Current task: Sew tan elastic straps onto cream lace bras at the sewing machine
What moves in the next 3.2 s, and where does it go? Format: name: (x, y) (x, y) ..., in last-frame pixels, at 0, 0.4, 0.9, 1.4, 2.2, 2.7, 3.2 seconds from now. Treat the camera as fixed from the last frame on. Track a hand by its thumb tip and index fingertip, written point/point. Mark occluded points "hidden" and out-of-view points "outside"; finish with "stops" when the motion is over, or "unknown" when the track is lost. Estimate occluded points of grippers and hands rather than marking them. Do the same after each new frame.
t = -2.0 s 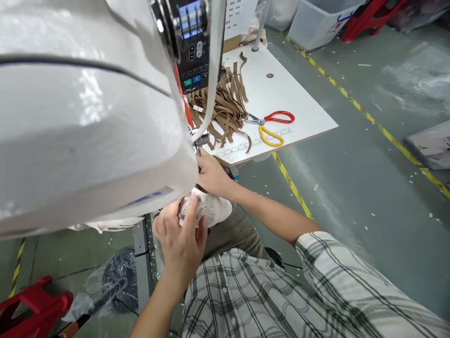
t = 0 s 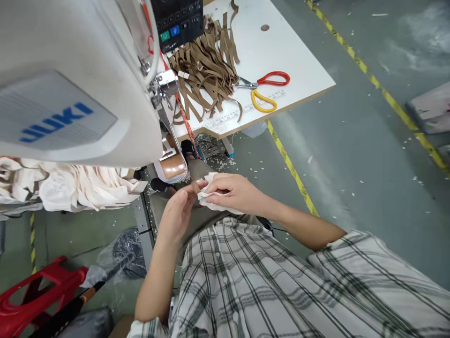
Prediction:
cream lace bra with tan strap: (211, 194) (209, 198) (205, 199) (202, 201) (203, 215) (197, 203) (198, 203)
left hand: (184, 189)/(199, 188) (162, 223)/(175, 250) (163, 240)/(177, 255) (165, 246)/(177, 259) (153, 185)/(168, 192) (159, 239)/(175, 259) (170, 253)/(182, 264)
right hand: (206, 197)/(203, 197) (218, 194)/(217, 203) (215, 196)/(215, 204) (213, 197)/(212, 206) (194, 225)/(188, 223) (204, 204)/(201, 207) (205, 204)/(202, 209)

